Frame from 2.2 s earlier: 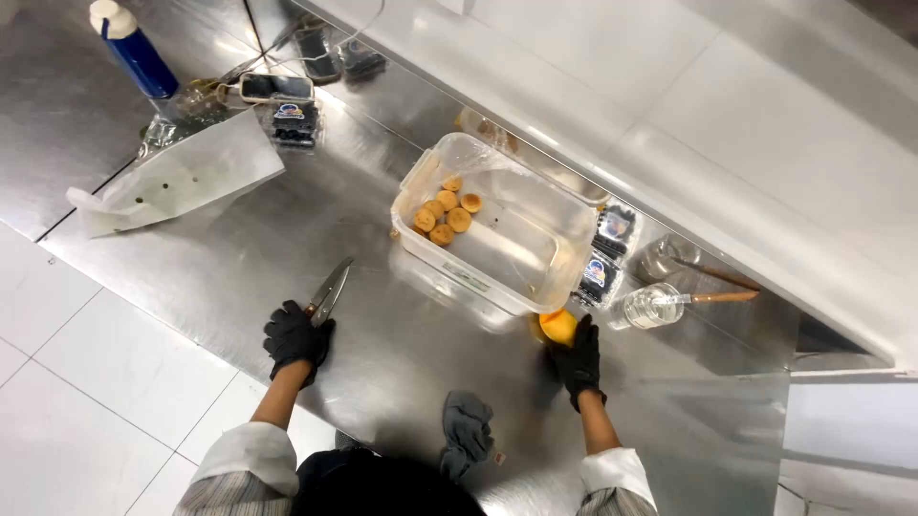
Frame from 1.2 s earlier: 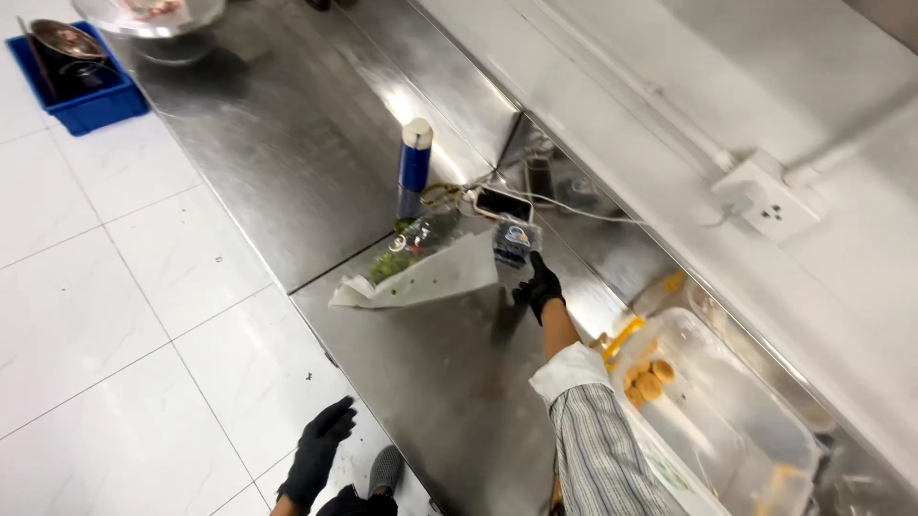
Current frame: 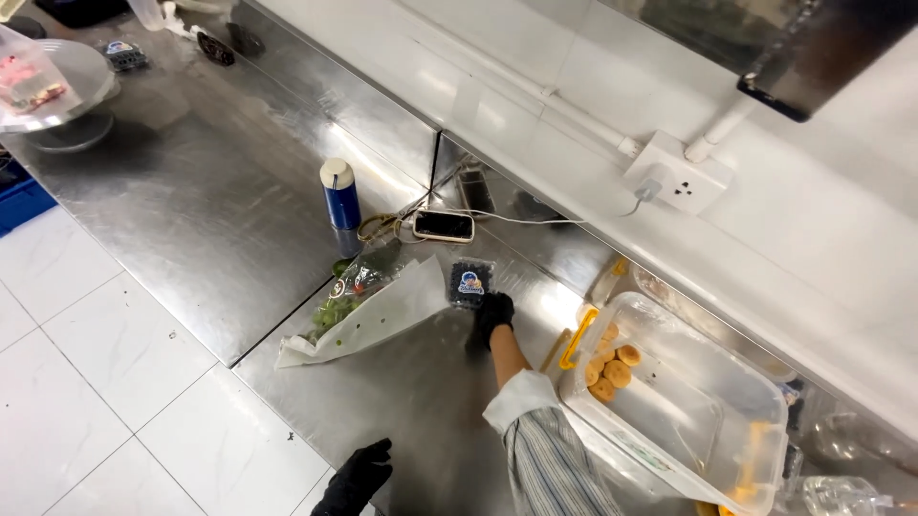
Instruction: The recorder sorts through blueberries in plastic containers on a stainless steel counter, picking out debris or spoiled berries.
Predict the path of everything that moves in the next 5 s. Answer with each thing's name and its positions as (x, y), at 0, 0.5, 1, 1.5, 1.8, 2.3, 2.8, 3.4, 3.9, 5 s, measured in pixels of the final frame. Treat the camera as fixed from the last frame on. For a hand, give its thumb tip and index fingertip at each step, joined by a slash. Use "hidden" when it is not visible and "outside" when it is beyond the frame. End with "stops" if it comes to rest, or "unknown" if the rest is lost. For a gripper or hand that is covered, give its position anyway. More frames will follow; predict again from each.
clear clamshell of dark blueberries: (469, 284) outside outside outside outside (526, 440) (511, 414) (529, 452) (580, 499) (588, 508)
clear clamshell of dusty-blue blueberries: (774, 473) (774, 473) (774, 473) (757, 456) outside (501, 401) stops
left hand: (390, 466)/(387, 439) outside/(434, 469) outside/(480, 456) outside/(503, 477) outside/(488, 464) (485, 457)/(485, 420) (472, 443)/(469, 412) (459, 463)/(449, 448) (467, 468)/(462, 459) (498, 490)/(503, 486)
right hand: (487, 291)/(483, 293) outside (691, 452)/(685, 452) (725, 440)/(719, 420) outside (494, 506)/(538, 473) (482, 479)/(526, 437) (504, 474)/(516, 469) (528, 493)/(540, 489) (568, 505)/(570, 501)

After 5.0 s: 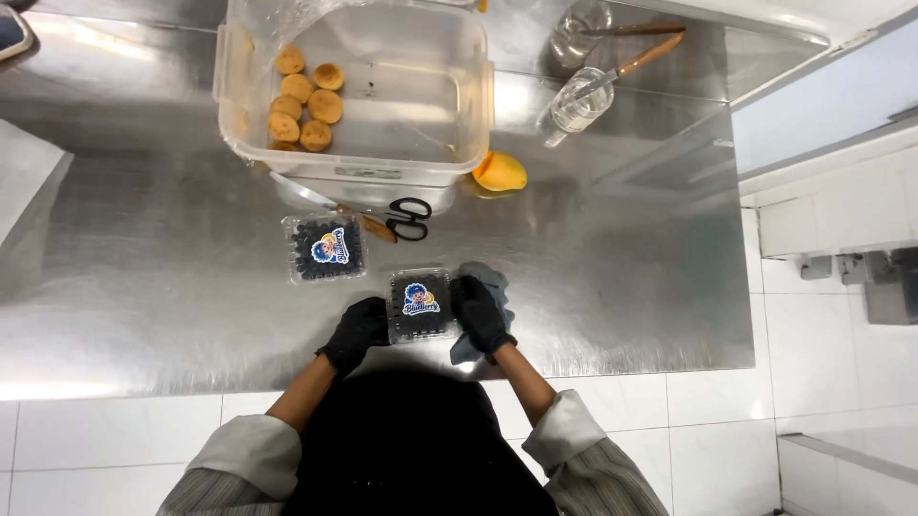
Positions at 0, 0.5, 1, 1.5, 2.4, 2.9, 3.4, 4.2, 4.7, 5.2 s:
gray cloth: (485, 298) (485, 298) (493, 289) (539, 262) (532, 270) stops
left hand: (391, 317)/(396, 310) (392, 321)/(395, 313) (394, 309)/(413, 277) (404, 293)/(423, 263) (405, 300)/(424, 273) (406, 299)/(425, 271) (408, 296)/(427, 272) (414, 293)/(426, 272) (406, 286)/(425, 273) (405, 278)/(421, 269)
right hand: (456, 285)/(461, 277) (450, 264)/(454, 229) (464, 317)/(461, 292) (505, 288)/(499, 264) (448, 292)/(433, 273) (451, 301)/(433, 289) (430, 306)/(423, 288) (423, 306)/(420, 290) (415, 305)/(412, 289) (413, 307)/(409, 293)

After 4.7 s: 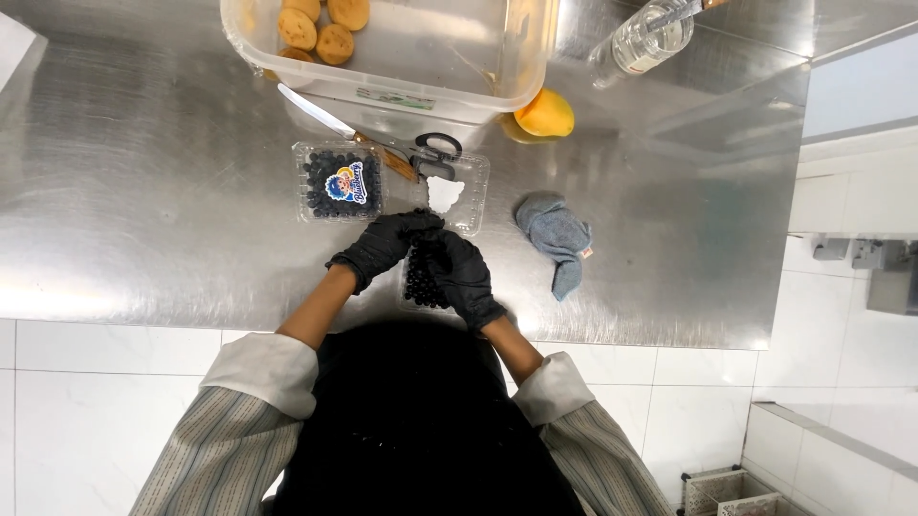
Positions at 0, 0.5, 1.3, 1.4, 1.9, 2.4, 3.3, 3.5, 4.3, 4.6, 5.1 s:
left hand: (418, 234)/(440, 223) (418, 225)/(437, 218) (420, 229)/(437, 221) (418, 228)/(437, 221) (414, 234)/(430, 214) (412, 231)/(426, 204) stops

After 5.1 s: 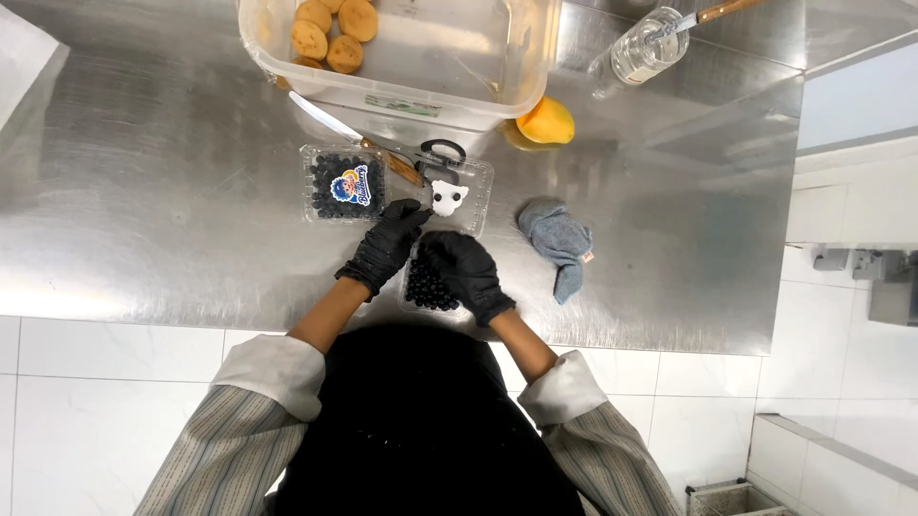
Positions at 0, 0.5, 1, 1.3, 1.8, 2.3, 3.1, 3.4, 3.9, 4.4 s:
clear clamshell of dusty-blue blueberries: (346, 183) (346, 183) (346, 183) (346, 183) (369, 192) (362, 199) (299, 194) (299, 194) (300, 188) (333, 207)
left hand: (415, 232)/(427, 213) (415, 231)/(427, 213) (414, 230)/(426, 212) (407, 231)/(425, 208) (365, 244)/(380, 146) (376, 245)/(339, 155) (398, 234)/(408, 213) (442, 224)/(446, 198) (342, 221)/(278, 138) (356, 250)/(303, 170)
right hand: (433, 250)/(430, 232) (425, 250)/(422, 235) (433, 264)/(425, 250) (432, 267)/(423, 249) (459, 227)/(453, 212) (428, 248)/(433, 210) (436, 253)/(434, 239) (452, 228)/(448, 215) (446, 239)/(439, 225) (459, 237)/(449, 221)

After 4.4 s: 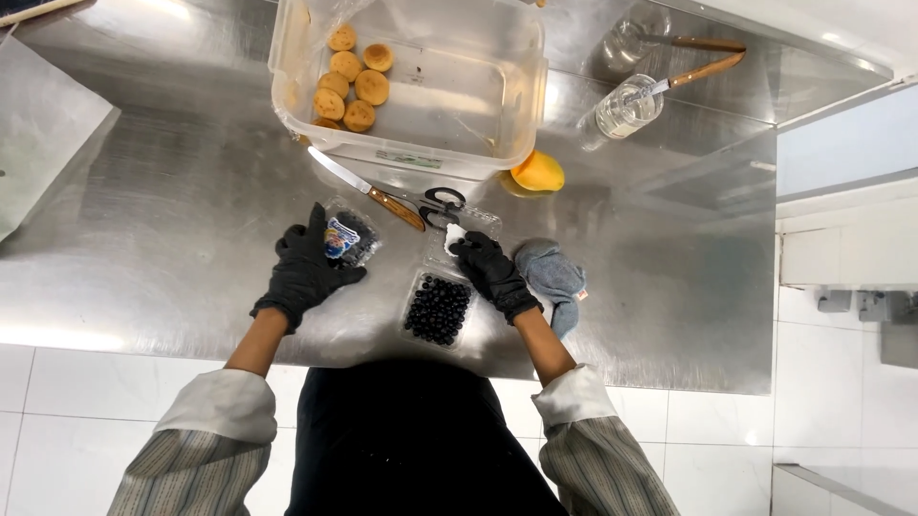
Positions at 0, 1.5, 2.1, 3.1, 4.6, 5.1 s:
clear clamshell of dark blueberries: (438, 305) (425, 314) (425, 314) (418, 301) (497, 286) (497, 286)
clear clamshell of dusty-blue blueberries: (341, 239) (412, 275) (399, 264) (365, 271) (415, 298) (420, 305)
left hand: (363, 279)/(314, 207) (371, 292)/(348, 255) (357, 267)/(363, 261) (306, 272)/(323, 266) (442, 247)/(461, 223) (450, 241)/(471, 220)
right hand: (460, 265)/(451, 250) (450, 283)/(449, 248) (448, 269)/(445, 248) (440, 258)/(431, 240) (426, 287)/(423, 278) (423, 301)/(415, 283)

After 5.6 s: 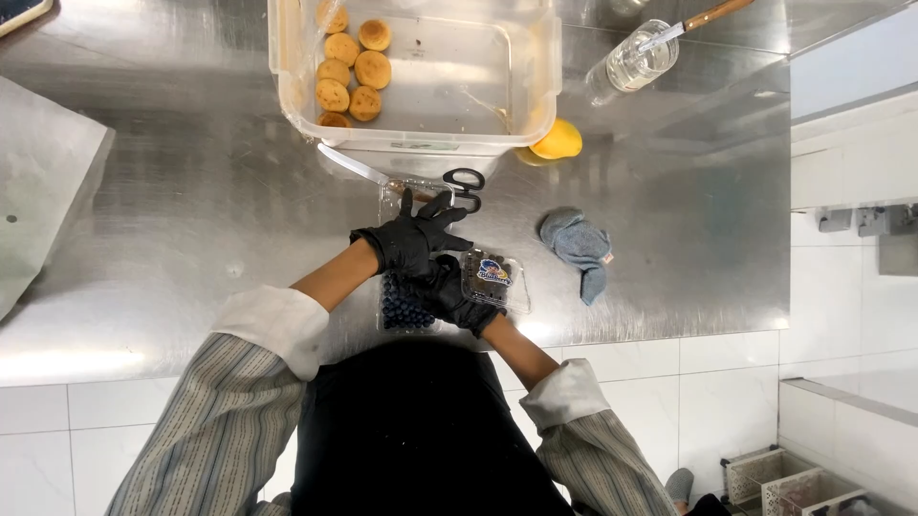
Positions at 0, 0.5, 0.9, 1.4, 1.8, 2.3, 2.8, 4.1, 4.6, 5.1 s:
left hand: (438, 272)/(467, 249) (465, 260)/(461, 246) (460, 237)/(485, 214) (449, 243)/(467, 222) (442, 254)/(460, 223) stops
right hand: (414, 295)/(400, 283) (496, 283)/(490, 268) (480, 244)/(475, 222) (432, 293)/(424, 275) (446, 282)/(438, 264) (446, 281)/(432, 261) (470, 254)/(461, 235) (416, 295)/(412, 273) (419, 297)/(414, 266) (412, 280)/(411, 263)

